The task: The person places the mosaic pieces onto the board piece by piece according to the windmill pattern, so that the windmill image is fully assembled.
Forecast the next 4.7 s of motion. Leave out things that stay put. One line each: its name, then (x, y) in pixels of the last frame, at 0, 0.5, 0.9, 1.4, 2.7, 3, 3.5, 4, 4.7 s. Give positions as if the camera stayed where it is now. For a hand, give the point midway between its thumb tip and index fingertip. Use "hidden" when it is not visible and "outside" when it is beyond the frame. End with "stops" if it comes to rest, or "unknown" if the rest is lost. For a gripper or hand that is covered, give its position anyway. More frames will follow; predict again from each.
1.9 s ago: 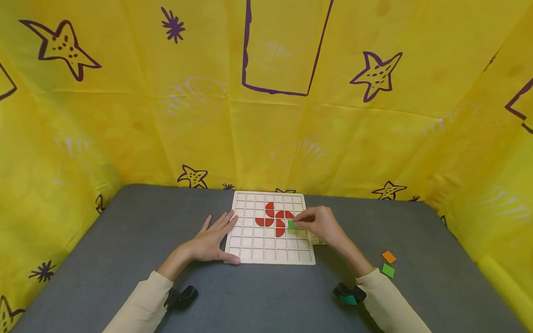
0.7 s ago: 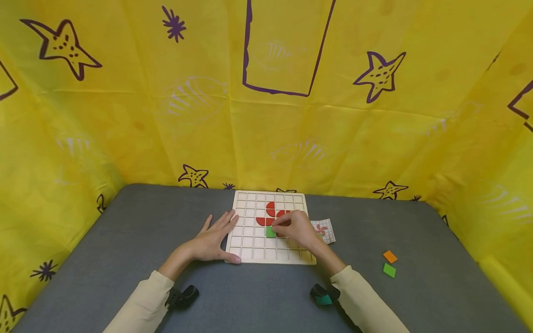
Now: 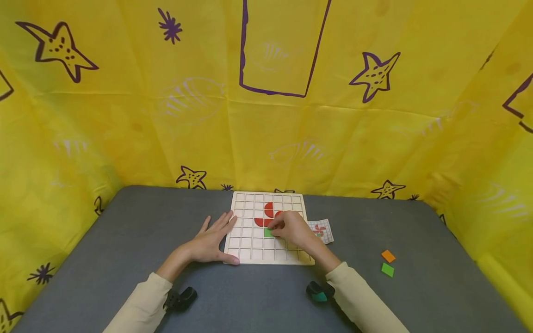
orange square tile: (388, 256) (388, 256) (388, 256) (388, 256) (387, 256) (386, 254) (379, 250) (362, 232) (332, 226)
right hand: (265, 233) (280, 227) (306, 223) (338, 226) (382, 257) (382, 257) (376, 250) (360, 231) (330, 225)

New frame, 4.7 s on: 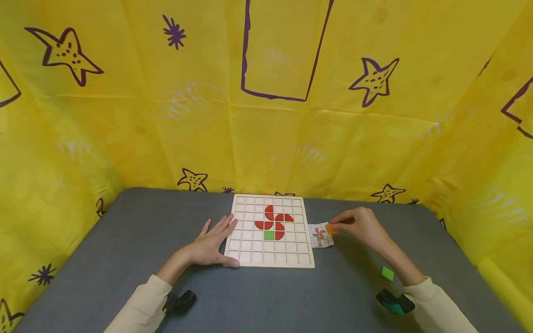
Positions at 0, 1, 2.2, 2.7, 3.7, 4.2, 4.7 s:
orange square tile: (332, 228) (295, 235) (270, 245) stops
right hand: (330, 227) (293, 235) (266, 245) (268, 244) (316, 234) (339, 245) (367, 261)

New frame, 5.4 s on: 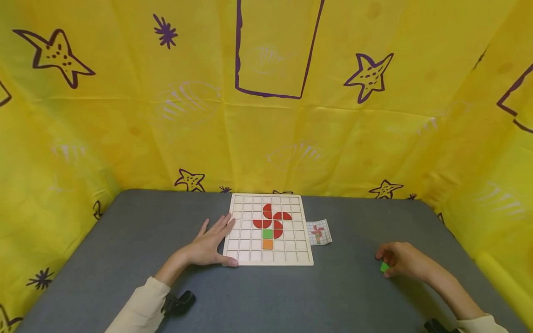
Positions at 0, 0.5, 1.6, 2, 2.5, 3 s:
green square tile: (386, 267) (386, 267) (358, 260) (337, 247) (313, 247) (295, 250)
right hand: (381, 273) (382, 272) (357, 259) (337, 247) (313, 247) (293, 249)

